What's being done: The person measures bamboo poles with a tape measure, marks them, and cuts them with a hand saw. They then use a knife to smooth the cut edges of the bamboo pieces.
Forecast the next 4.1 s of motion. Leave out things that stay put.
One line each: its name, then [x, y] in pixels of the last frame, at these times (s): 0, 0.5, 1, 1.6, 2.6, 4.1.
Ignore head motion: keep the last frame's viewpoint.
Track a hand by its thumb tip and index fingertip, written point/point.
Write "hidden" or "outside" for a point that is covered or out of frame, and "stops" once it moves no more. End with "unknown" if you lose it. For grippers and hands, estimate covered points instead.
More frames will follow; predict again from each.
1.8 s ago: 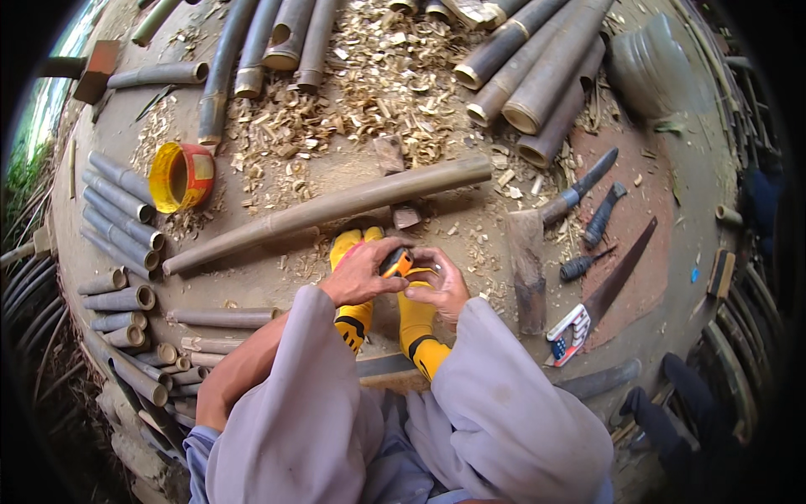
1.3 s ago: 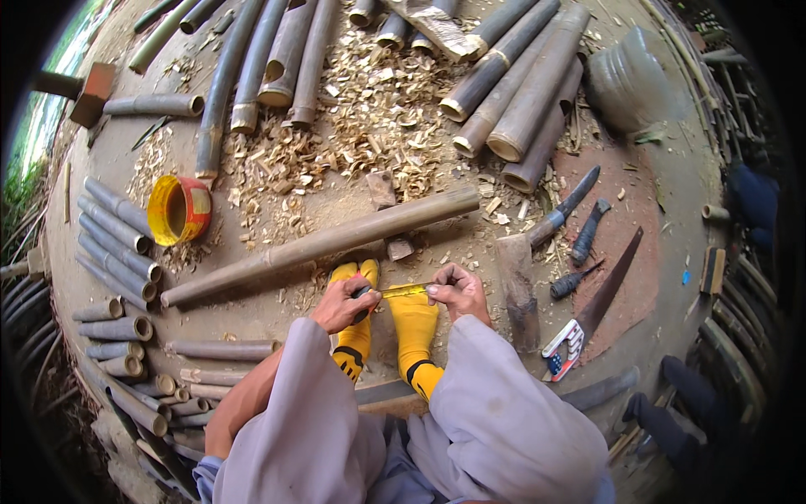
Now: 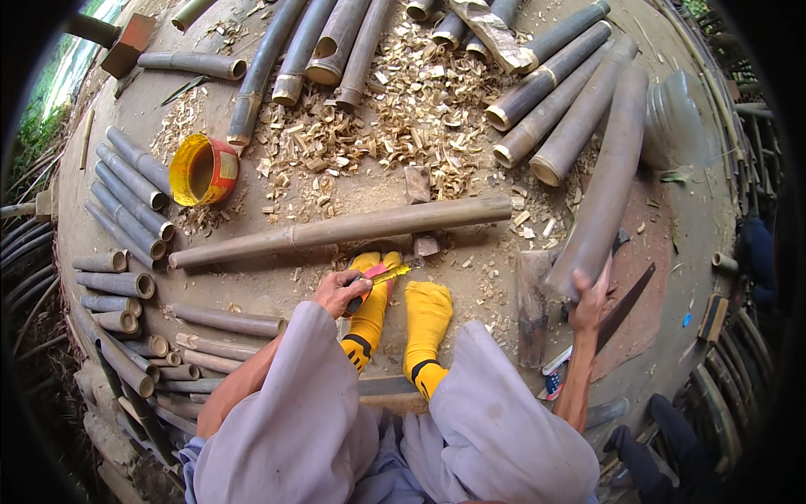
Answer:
yellow and orange tape measure: [354, 292] [358, 289] [340, 273] [308, 212] [249, 168] [251, 172]
dark bamboo tube with two holes: [613, 176] [425, 165] [394, 140] [401, 142] stops
left hand: [366, 284]/[363, 293] [372, 278]/[369, 287] [349, 263]/[342, 275] [323, 204]/[313, 218] [272, 162]/[268, 157] [271, 162]/[267, 157]
right hand: [580, 272]/[605, 236] [553, 229]/[543, 169] [471, 167]/[450, 132] [402, 181]/[397, 180] [418, 137]/[420, 130] [422, 141]/[424, 134]

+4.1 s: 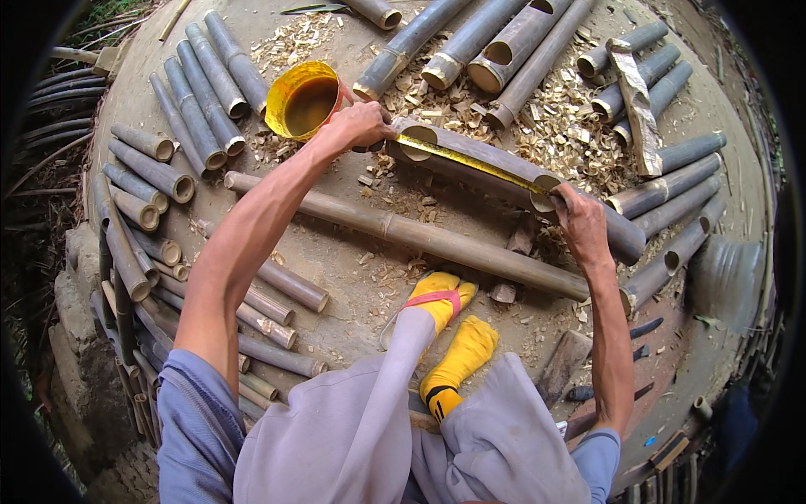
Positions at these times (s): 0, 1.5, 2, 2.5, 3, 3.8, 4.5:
yellow and orange tape measure: [371, 132] [375, 130] [374, 130] [374, 131] [335, 147] [386, 217] [425, 249]
dark bamboo tube with two holes: [519, 178] [519, 178] [519, 178] [519, 178] [527, 180] [652, 239] [662, 246]
left hand: [396, 133]/[389, 124] [398, 130]/[385, 126] [396, 133]/[385, 126] [397, 134]/[387, 124] [357, 141]/[338, 151] [410, 192]/[403, 205] [442, 251]/[423, 253]
right hand: [554, 199]/[558, 193] [556, 200]/[558, 190] [557, 202]/[558, 191] [558, 201]/[557, 191] [581, 218]/[598, 190] [619, 342]/[656, 336] [621, 297]/[626, 289]

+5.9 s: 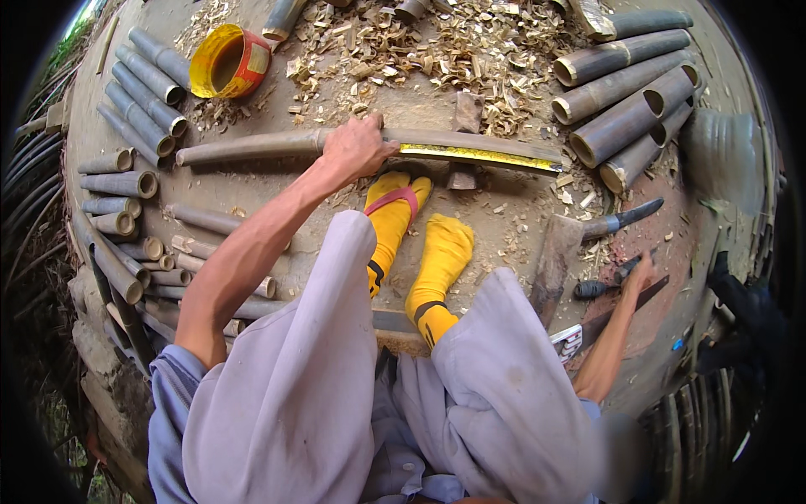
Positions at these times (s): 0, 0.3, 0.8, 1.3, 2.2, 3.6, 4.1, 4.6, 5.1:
yellow and orange tape measure: [382, 147] [383, 147] [386, 148] [386, 148] [380, 149] [303, 187] stops
long tan bamboo pole: [371, 141] [371, 141] [371, 141] [371, 141] [371, 141] [383, 139] [402, 142] [403, 136] [409, 139]
curved knife with black handle: [628, 268] [644, 218] [468, 138] [460, 143] [476, 83] [630, 266] stops
left hand: [397, 143]/[373, 126] [400, 144]/[375, 126] [398, 145]/[381, 128] [398, 146]/[382, 128] [392, 147]/[373, 135] [320, 157]/[329, 123] [343, 155]/[350, 132] [361, 152]/[372, 123] [391, 153]/[404, 120]
right hand: [643, 250]/[649, 256] [646, 210]/[649, 204] [468, 149]/[485, 140] [460, 155]/[477, 147] [472, 97]/[486, 92] [540, 236]/[556, 223] [623, 168]/[636, 176] [610, 149]/[617, 146] [538, 206]/[555, 189]

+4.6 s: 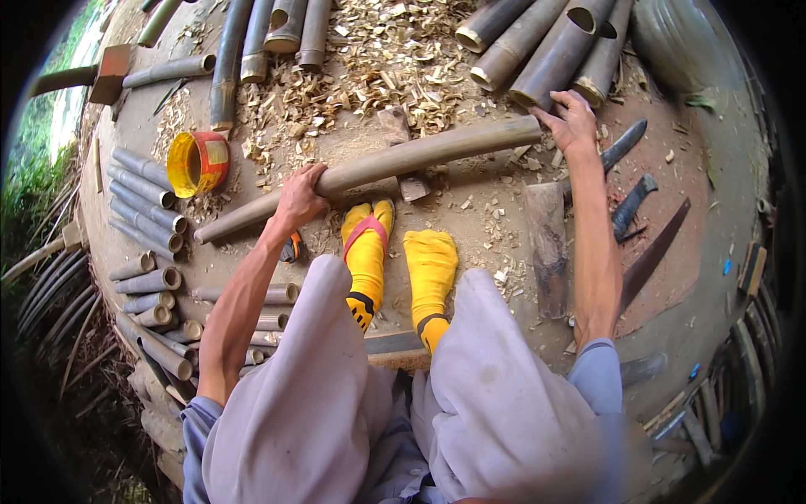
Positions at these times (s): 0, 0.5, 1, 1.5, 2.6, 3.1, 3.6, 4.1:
yellow and orange tape measure: [291, 247] [291, 247] [291, 247] [291, 247] [324, 224] [338, 173] [316, 86] [318, 85]
gray-brown bamboo tube with two holes: [287, 18] [287, 18] [287, 18] [299, 32] [409, 85] stops
left hand: [326, 201]/[325, 172] [351, 192]/[350, 159] [273, 64]/[268, 27] [339, 130]/[327, 116] [334, 250]/[328, 193] [352, 190]/[341, 176] [339, 83]/[318, 65] [338, 82]/[319, 66]
right hand: [554, 93]/[565, 86] [495, 185]/[501, 162] [468, 191]/[463, 168] [440, 194]/[452, 164] [450, 144]/[437, 112] [480, 158]/[482, 149] [544, 116]/[546, 110] [545, 115]/[546, 110]

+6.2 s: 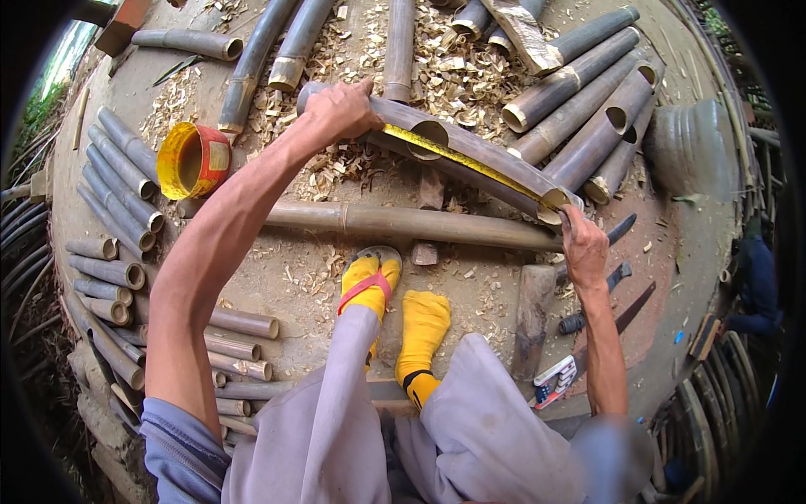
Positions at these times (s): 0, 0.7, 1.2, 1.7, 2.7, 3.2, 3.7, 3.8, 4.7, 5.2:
yellow and orange tape measure: [365, 121] [332, 211] [288, 240] [278, 276] [311, 286] [311, 286] [311, 286] [311, 286] hidden hidden
long tan bamboo pole: [375, 220] [375, 220] [375, 220] [375, 220] [399, 207] [414, 205] [415, 227] [415, 227] [411, 207] [410, 207]
gray-brown bamboo tube with two holes: [443, 141] [444, 144] [443, 150] [388, 156] [378, 44] stops
hand saw with white patterned handle: [617, 326] [617, 326] [617, 326] [617, 326] [617, 326] [617, 326] [594, 360] [595, 358] [535, 371] [500, 381]
left hand: [382, 116]/[362, 94] [351, 183]/[345, 198] [296, 197]/[308, 208] [281, 244]/[294, 254] [376, 227]/[381, 197] [392, 223]/[399, 193] [353, 211]/[381, 172] [365, 211]/[384, 182] [461, 214]/[449, 195] [463, 210]/[445, 198]
right hand: [566, 217]/[567, 207] [558, 239]/[574, 189] [543, 256]/[562, 211] [416, 257]/[415, 241] [407, 245]/[436, 234] [420, 255]/[444, 235] [536, 397]/[556, 387] [532, 392]/[551, 380] [490, 412]/[513, 396] [457, 422]/[479, 404]

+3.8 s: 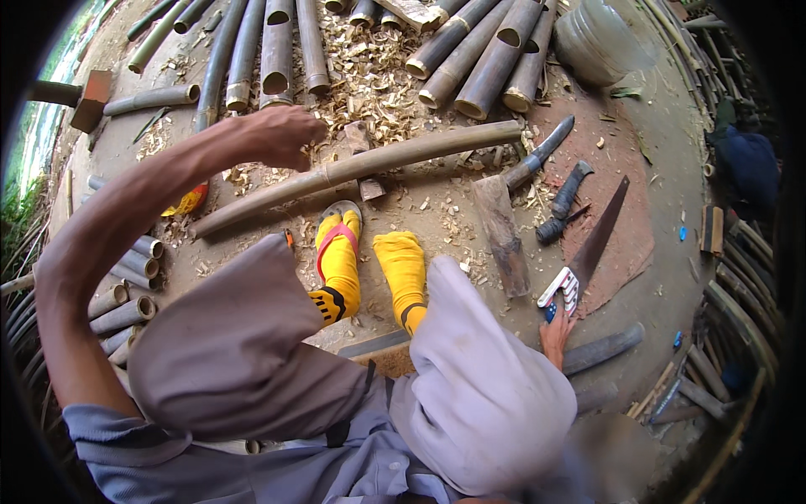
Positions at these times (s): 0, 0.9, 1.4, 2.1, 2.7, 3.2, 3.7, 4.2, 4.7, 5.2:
hand saw with white patterned handle: [587, 257] [453, 207] [432, 239] [409, 154] [425, 208] [435, 246] [441, 256] [443, 266] [442, 266] [442, 257]
left hand: [305, 164]/[316, 141] [400, 160]/[386, 150] [399, 155]/[384, 153] [402, 155]/[388, 152] [400, 161]/[387, 150] [387, 166]/[380, 153] stops
right hand: [545, 324]/[560, 305] [478, 318]/[496, 296] [452, 343]/[467, 317] [434, 268]/[440, 249] [448, 314]/[457, 293] [455, 344]/[468, 323] [460, 352]/[468, 333] stops

